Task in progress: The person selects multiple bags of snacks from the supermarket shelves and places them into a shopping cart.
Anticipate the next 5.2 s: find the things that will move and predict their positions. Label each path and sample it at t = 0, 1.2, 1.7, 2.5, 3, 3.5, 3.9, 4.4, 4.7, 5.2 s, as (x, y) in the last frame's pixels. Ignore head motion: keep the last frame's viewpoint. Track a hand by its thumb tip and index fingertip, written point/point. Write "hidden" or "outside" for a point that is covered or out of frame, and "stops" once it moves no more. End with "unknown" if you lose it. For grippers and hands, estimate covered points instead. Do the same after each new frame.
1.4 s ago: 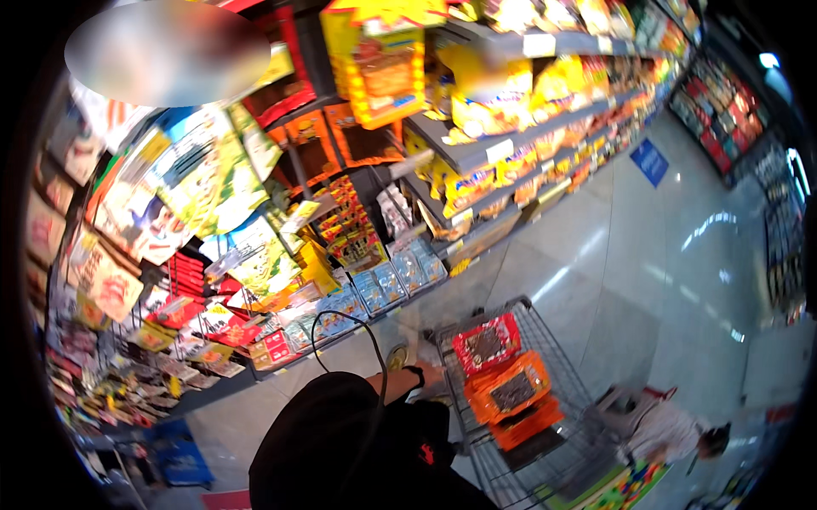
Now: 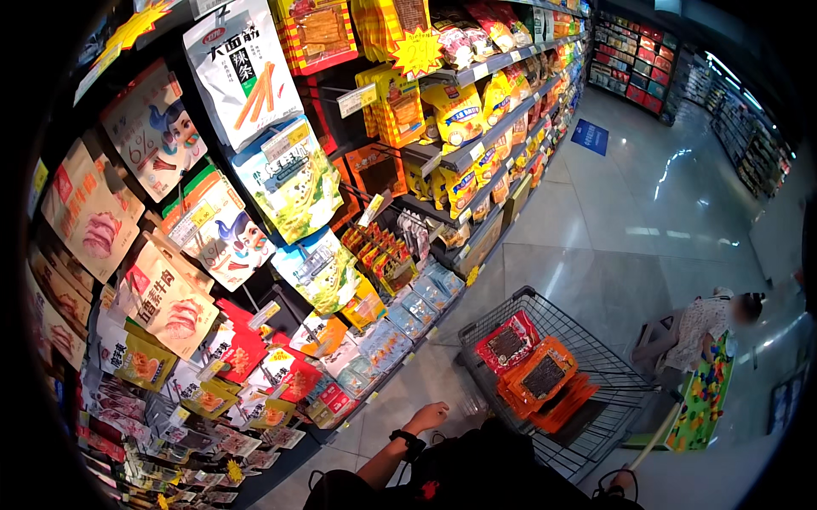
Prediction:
left hand: (446, 414)/(450, 408) (403, 108)/(365, 106) (395, 119)/(364, 102) (406, 109)/(389, 94) (402, 96)/(388, 88) (390, 87)/(389, 84) (389, 81)/(385, 78) (391, 90)/(385, 87) (372, 83)/(377, 87) (386, 85)/(387, 83)
right hand: (628, 462)/(632, 468) (447, 139)/(451, 117) (409, 115)/(408, 101) (414, 106)/(409, 101) (409, 105)/(405, 102) (409, 93)/(405, 92) (413, 91)/(407, 92) (412, 105)/(411, 101) (419, 95)/(417, 93) (411, 90)/(410, 93)

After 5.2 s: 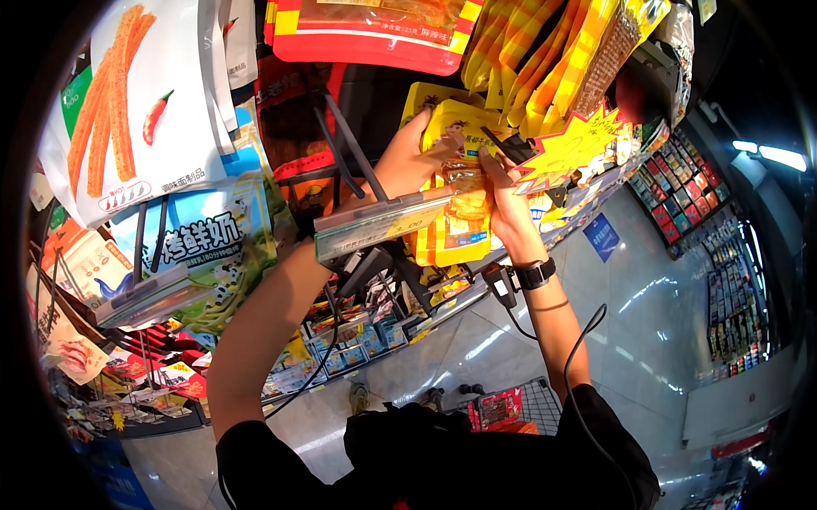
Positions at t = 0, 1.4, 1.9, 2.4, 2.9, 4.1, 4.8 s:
bunch of yellow snack packets: (460, 182) (467, 189) (485, 215) (481, 229) (516, 243) (556, 381) (548, 429)
left hand: (460, 131)/(464, 124) (477, 133)/(475, 136) (483, 136)/(489, 145) (501, 184)/(527, 146) (505, 167)/(523, 145) (355, 68)/(351, 58) (543, 404)/(535, 363)
right hand: (489, 153)/(484, 154) (516, 148)/(507, 143) (527, 160)/(524, 147) (531, 172)/(535, 146) (558, 183)/(554, 177) (596, 348)/(593, 339) (562, 416)/(558, 411)

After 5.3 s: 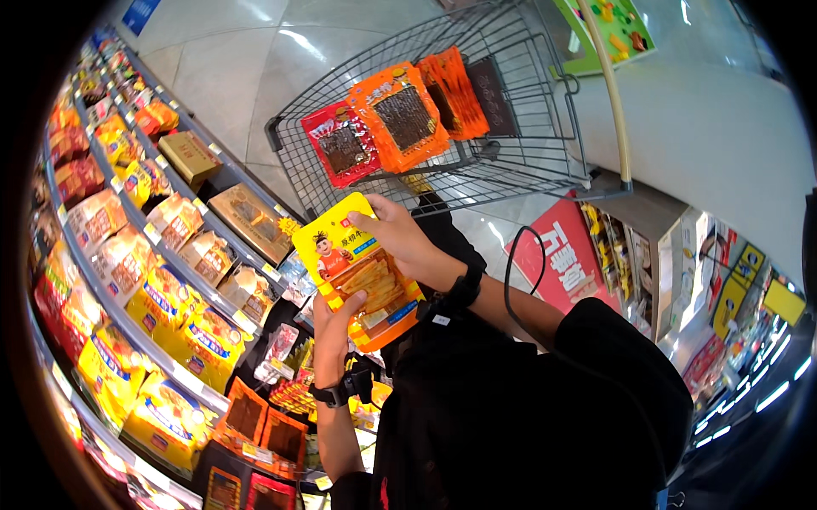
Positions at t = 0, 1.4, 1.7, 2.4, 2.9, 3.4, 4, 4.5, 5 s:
bunch of yellow snack packets: (359, 272) (444, 169) (445, 175) hidden hidden hidden hidden hidden hidden
left hand: (362, 294)/(352, 274) (441, 222)/(438, 217) (448, 225)/(445, 219) (482, 301)/(479, 293) (476, 368)/(472, 364) (440, 428)/(434, 423) outside outside outside
right hand: (351, 213)/(348, 210) (461, 163)/(450, 159) (462, 173)/(452, 167) (515, 220)/(497, 210) (512, 236)/(513, 229) (454, 271)/(452, 257) (358, 472)/(346, 468) outside outside

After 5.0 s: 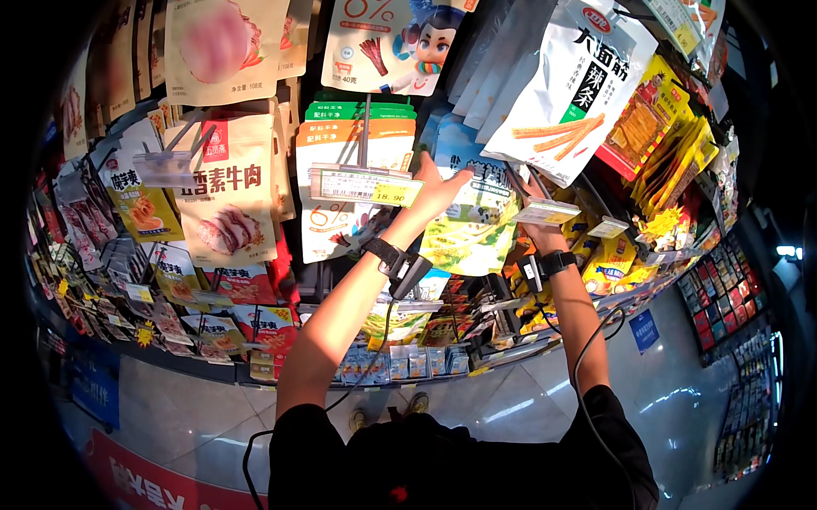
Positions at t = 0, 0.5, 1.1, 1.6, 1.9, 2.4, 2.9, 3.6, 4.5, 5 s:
bunch of blue-green milk snack bags: (472, 214) (495, 241) (511, 288) (526, 304) (512, 327) (481, 377) (489, 451) (495, 478) (504, 461) (498, 465)
left hand: (468, 169)/(436, 154) (480, 183)/(458, 179) (504, 232)/(482, 225) (518, 255)/(500, 243) (501, 286)/(487, 270) (438, 361)/(441, 330) (480, 432)/(488, 425) (505, 474)/(503, 470) (503, 459)/(514, 445) (491, 465)/(506, 457)
right hand: (523, 175)/(515, 162) (538, 190)/(522, 187) (558, 235)/(547, 219) (574, 252)/(564, 234) (559, 284)/(550, 266) (519, 382)/(520, 372) (496, 468)/(506, 469) (502, 488)/(496, 487) (496, 461)/(513, 472) (482, 464)/(504, 463)

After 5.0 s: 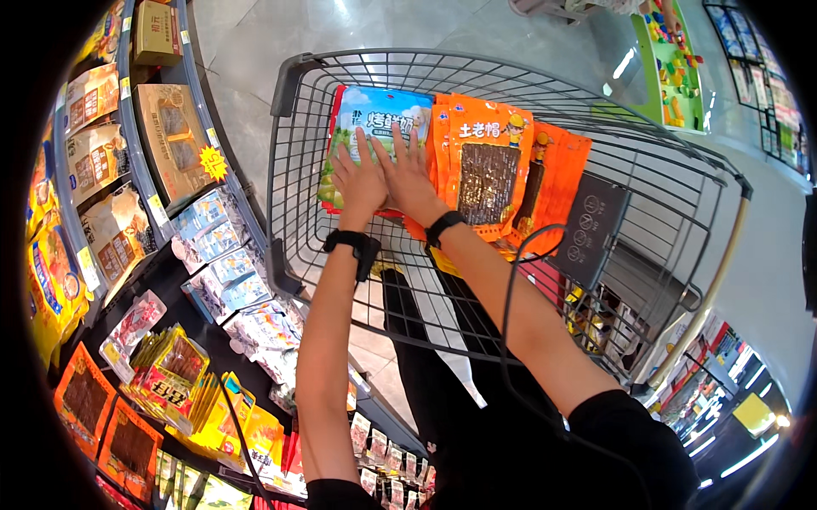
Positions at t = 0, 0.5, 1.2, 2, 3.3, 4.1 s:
bunch of blue-green milk snack bags: (380, 147) (372, 205) stops
left hand: (380, 163)/(360, 132) (336, 453)/(327, 420) unknown
right hand: (377, 182)/(375, 139) (376, 294)/(366, 246) unknown

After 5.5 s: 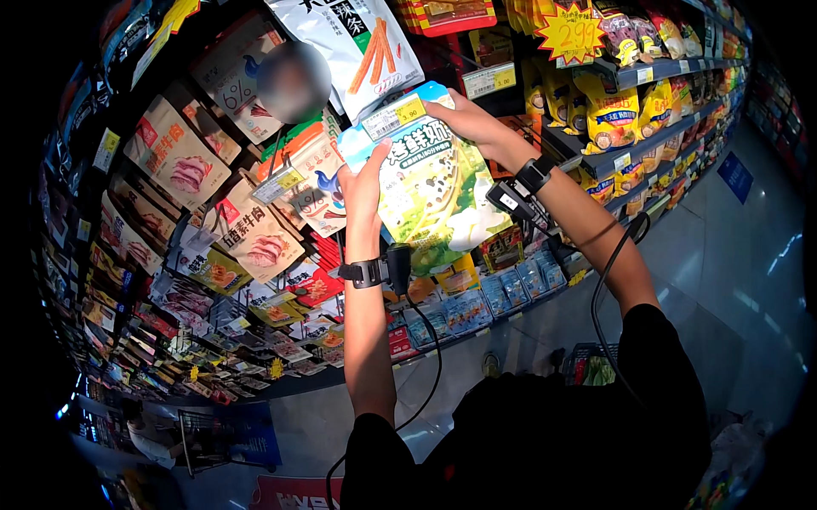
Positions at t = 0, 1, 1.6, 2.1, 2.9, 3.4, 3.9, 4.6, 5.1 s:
bunch of blue-green milk snack bags: (424, 178) (491, 350) (508, 393) (595, 379) (592, 368) (601, 382) (601, 382) hidden hidden
bunch of white-orange cartoon snack bags: (310, 178) (310, 178) (310, 178) (310, 178) (310, 178) (310, 178) (310, 178) (316, 175) (325, 161)
left hand: (386, 145)/(380, 139) (481, 300)/(471, 285) (517, 388)/(528, 376) (622, 376)/(617, 369) (617, 350)/(611, 350) (539, 377)/(542, 373) (374, 321)/(377, 311) (312, 180)/(299, 175) (309, 144)/(291, 144)
right hand: (422, 104)/(423, 106) (550, 324)/(552, 286) (542, 441)/(559, 418) (612, 400)/(610, 398) (619, 358)/(627, 362) (616, 395)/(623, 394) (500, 290)/(496, 278) (327, 159)/(338, 132) (333, 136)/(342, 131)

